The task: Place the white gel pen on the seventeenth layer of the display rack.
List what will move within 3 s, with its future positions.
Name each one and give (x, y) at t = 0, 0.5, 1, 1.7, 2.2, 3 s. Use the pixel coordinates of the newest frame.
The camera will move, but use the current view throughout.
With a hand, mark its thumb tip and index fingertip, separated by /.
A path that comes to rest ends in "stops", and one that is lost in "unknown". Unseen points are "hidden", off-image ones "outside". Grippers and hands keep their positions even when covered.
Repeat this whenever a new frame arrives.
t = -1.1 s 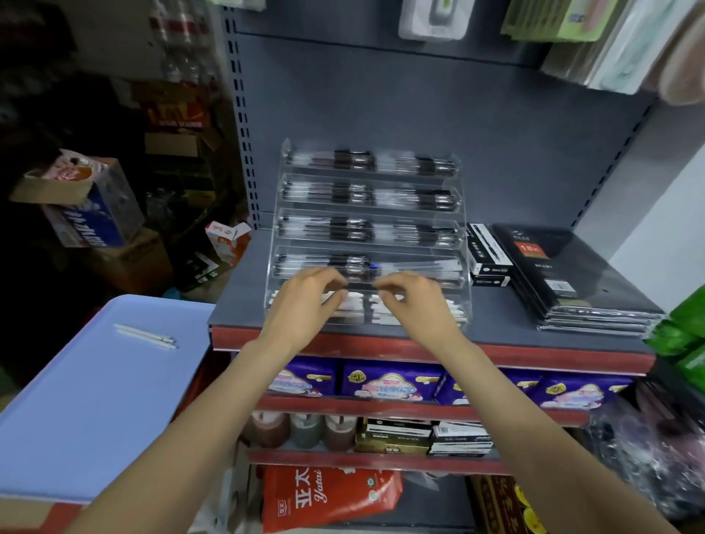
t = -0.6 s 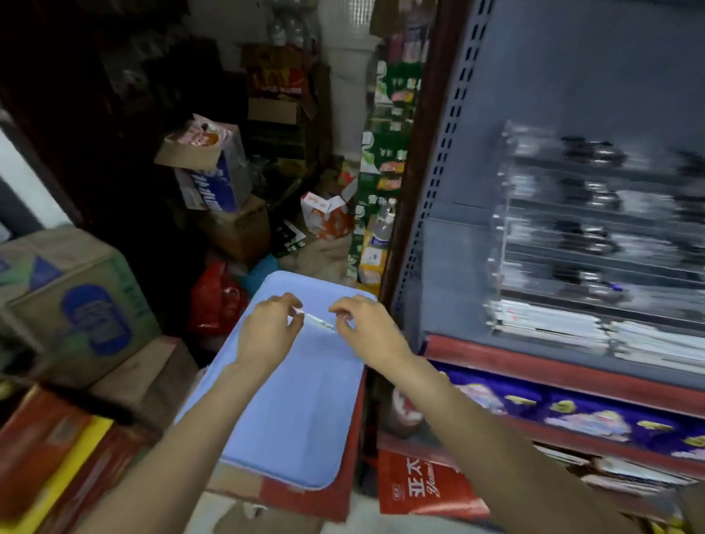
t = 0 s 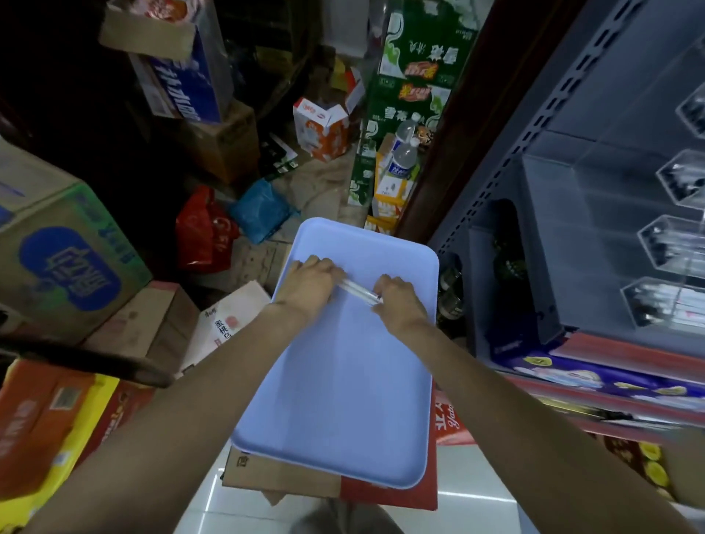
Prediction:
white gel pen: (357, 293) (362, 280) (595, 212) outside outside hidden
white gel pen: (359, 290) (368, 272) (600, 185) outside outside outside
left hand: (326, 285)/(343, 267) (341, 287)/(340, 285) (581, 246)/(567, 191) outside outside outside
right hand: (377, 305)/(380, 290) (384, 278)/(384, 269) (605, 194)/(582, 222) outside outside outside

